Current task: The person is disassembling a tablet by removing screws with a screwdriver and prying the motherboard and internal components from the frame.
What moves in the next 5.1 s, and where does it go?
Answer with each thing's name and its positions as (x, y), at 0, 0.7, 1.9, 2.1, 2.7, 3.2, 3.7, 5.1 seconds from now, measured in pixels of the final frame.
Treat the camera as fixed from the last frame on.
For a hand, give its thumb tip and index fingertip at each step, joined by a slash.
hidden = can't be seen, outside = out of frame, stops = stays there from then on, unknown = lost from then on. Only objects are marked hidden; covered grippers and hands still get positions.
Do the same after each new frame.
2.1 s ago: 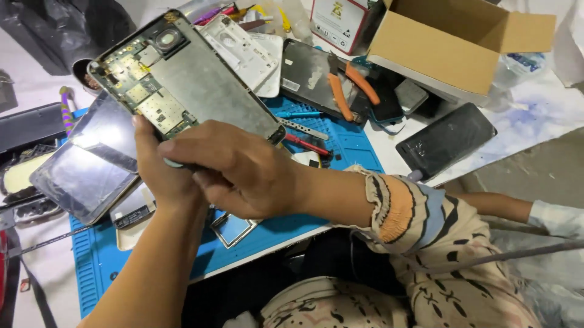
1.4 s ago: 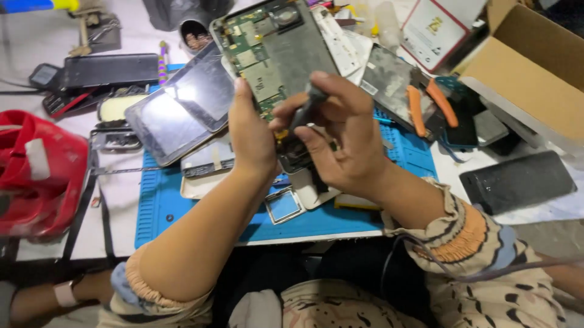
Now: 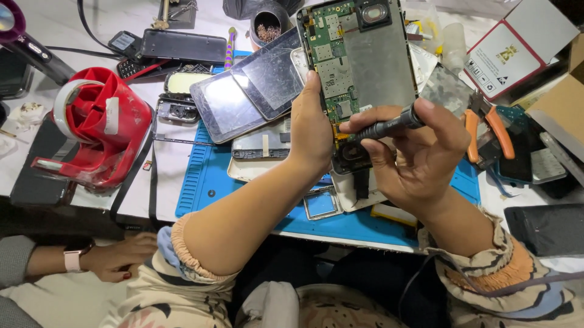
dark precision screwdriver: (383, 128) (371, 137) (373, 139) (372, 135) (378, 133) (379, 130) (382, 125) (372, 137)
left hand: (310, 75)/(322, 77) (308, 77)/(322, 78) (308, 74)/(341, 78) (307, 75)/(339, 75) (308, 77)/(330, 76) (308, 73)/(340, 76) (306, 75)/(317, 77) (308, 76)/(314, 78)
right hand: (370, 145)/(417, 113) (370, 150)/(398, 124) (356, 150)/(407, 131) (364, 145)/(403, 123) (370, 152)/(409, 116) (368, 148)/(413, 117) (368, 144)/(413, 108) (375, 149)/(401, 121)

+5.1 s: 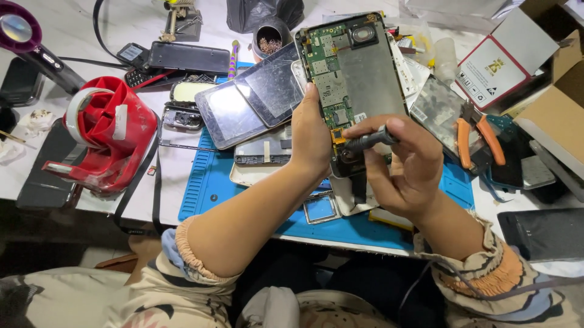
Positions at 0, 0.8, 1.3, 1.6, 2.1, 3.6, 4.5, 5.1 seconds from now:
opened tablet with exposed green motherboard: (356, 92) (358, 92) (358, 93) (357, 92) (359, 92) (369, 88) stops
dark precision screwdriver: (368, 141) (371, 136) (373, 133) (382, 129) (418, 103) (409, 99) (413, 111) (431, 133)
left hand: (308, 86)/(314, 88) (312, 88)/(315, 88) (312, 88)/(318, 89) (308, 85)/(325, 86) (312, 85)/(345, 83) (317, 84)/(350, 83) (311, 82)/(337, 76) (310, 79)/(336, 73)
right hand: (371, 153)/(394, 126) (370, 155)/(397, 115) (363, 155)/(399, 108) (365, 145)/(413, 110) (392, 113)/(461, 69) (379, 117)/(435, 60) (394, 130)/(435, 71) (407, 149)/(446, 105)

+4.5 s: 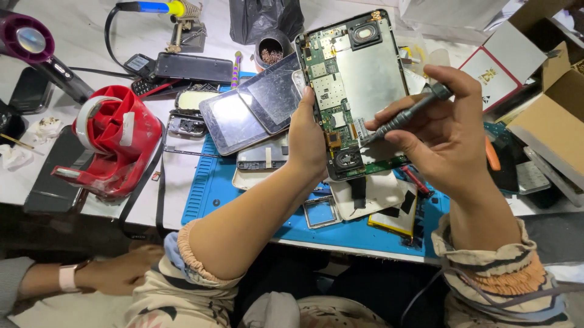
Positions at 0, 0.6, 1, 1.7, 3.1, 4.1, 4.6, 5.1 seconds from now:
opened tablet with exposed green motherboard: (358, 94) (360, 93) (361, 91) (401, 104) (400, 107) (408, 111) (395, 124) (389, 126)
dark precision screwdriver: (404, 117) (421, 137) (430, 125) (496, 78) (428, 93) (442, 99) (458, 83) (456, 85)
left hand: (308, 90)/(333, 85) (308, 87)/(332, 81) (308, 84)/(338, 80) (343, 103)/(334, 136) (351, 111)/(344, 141) (352, 114)/(341, 140) (364, 108)/(345, 138) (358, 106)/(337, 134)
right hand: (387, 135)/(424, 79) (399, 152)/(433, 110) (418, 134)/(465, 93) (483, 92)/(519, 92) (429, 96)/(437, 90) (437, 103)/(454, 95) (447, 76)/(465, 75) (449, 75)/(460, 81)

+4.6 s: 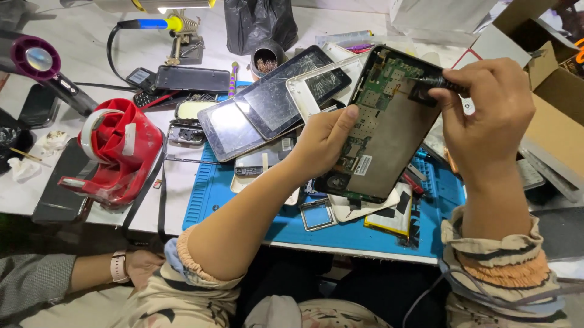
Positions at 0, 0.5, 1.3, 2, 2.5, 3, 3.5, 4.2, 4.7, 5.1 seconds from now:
opened tablet with exposed green motherboard: (384, 125) (379, 127) (379, 126) (359, 100) (374, 110) (368, 107) (372, 106) (378, 122) (377, 125) (386, 127)
dark precision screwdriver: (443, 84) (442, 86) (443, 85) (383, 96) (393, 96) (388, 99) (395, 95) (404, 106) (405, 112) (443, 104)
left hand: (354, 110)/(338, 141) (349, 109)/(330, 137) (345, 106)/(328, 138) (322, 94)/(324, 132) (331, 103)/(336, 139) (323, 97)/(331, 132) (324, 99)/(338, 128) (339, 103)/(354, 128) (340, 105)/(359, 128) (339, 98)/(362, 125)
right hand: (432, 77)/(450, 76) (434, 77)/(445, 82) (435, 81)/(447, 81) (381, 103)/(389, 90) (393, 104)/(397, 80) (389, 108)/(385, 86) (401, 99)/(396, 88) (394, 111)/(399, 87) (397, 107)/(388, 94) (436, 105)/(430, 84)

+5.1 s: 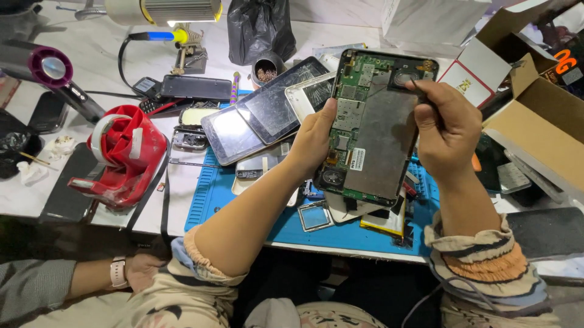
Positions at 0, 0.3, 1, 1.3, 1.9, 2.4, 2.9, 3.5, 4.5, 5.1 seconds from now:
opened tablet with exposed green motherboard: (377, 127) (362, 110) (355, 100) (362, 112) (362, 114) (360, 105) (365, 118) (353, 107) (363, 90) (366, 87)
dark precision screwdriver: (427, 103) (426, 99) (376, 115) (373, 116) (362, 119) (364, 119) (366, 131) (361, 118) (372, 110) (369, 109)
left hand: (333, 101)/(355, 126) (321, 96)/(312, 125) (305, 95)/(328, 121) (318, 95)/(343, 122) (320, 97)/(314, 131) (316, 94)/(318, 132) (325, 99)/(341, 128) (313, 90)/(336, 112) (335, 104)/(354, 107) (333, 102)/(351, 107)
right hand: (421, 104)/(415, 85) (415, 85)/(434, 48) (365, 119)/(375, 113) (368, 115)/(377, 110) (360, 122)/(371, 112) (361, 116)/(368, 111) (364, 119)/(369, 125) (352, 118)/(356, 112) (366, 110)/(369, 100) (366, 113)/(369, 100)

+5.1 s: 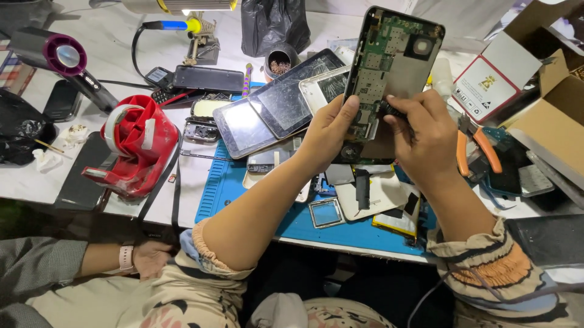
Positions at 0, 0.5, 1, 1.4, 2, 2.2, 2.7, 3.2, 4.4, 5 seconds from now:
opened tablet with exposed green motherboard: (388, 86) (354, 116) (340, 98) (343, 101) (354, 107) (362, 113) (334, 104) (352, 105) (316, 95) (302, 82)
dark precision screwdriver: (391, 109) (387, 110) (374, 139) (377, 141) (392, 147) (400, 139) (399, 119) (389, 138) (362, 151) (353, 151)
left hand: (353, 100)/(370, 106) (352, 128)/(371, 104) (367, 141)/(337, 62) (358, 156)/(327, 60) (380, 170)/(341, 59) (386, 172)/(351, 62) (349, 123)/(330, 60) (353, 153)/(348, 61) (315, 102)/(329, 49) (315, 106)/(292, 47)
right hand: (387, 113)/(391, 100) (379, 113)/(381, 98) (378, 142)/(374, 124) (376, 147)/(376, 126) (381, 140)/(376, 126) (391, 138)/(389, 126) (393, 122)/(391, 103) (352, 148)/(371, 129) (362, 157)/(351, 138) (356, 158)/(350, 140)

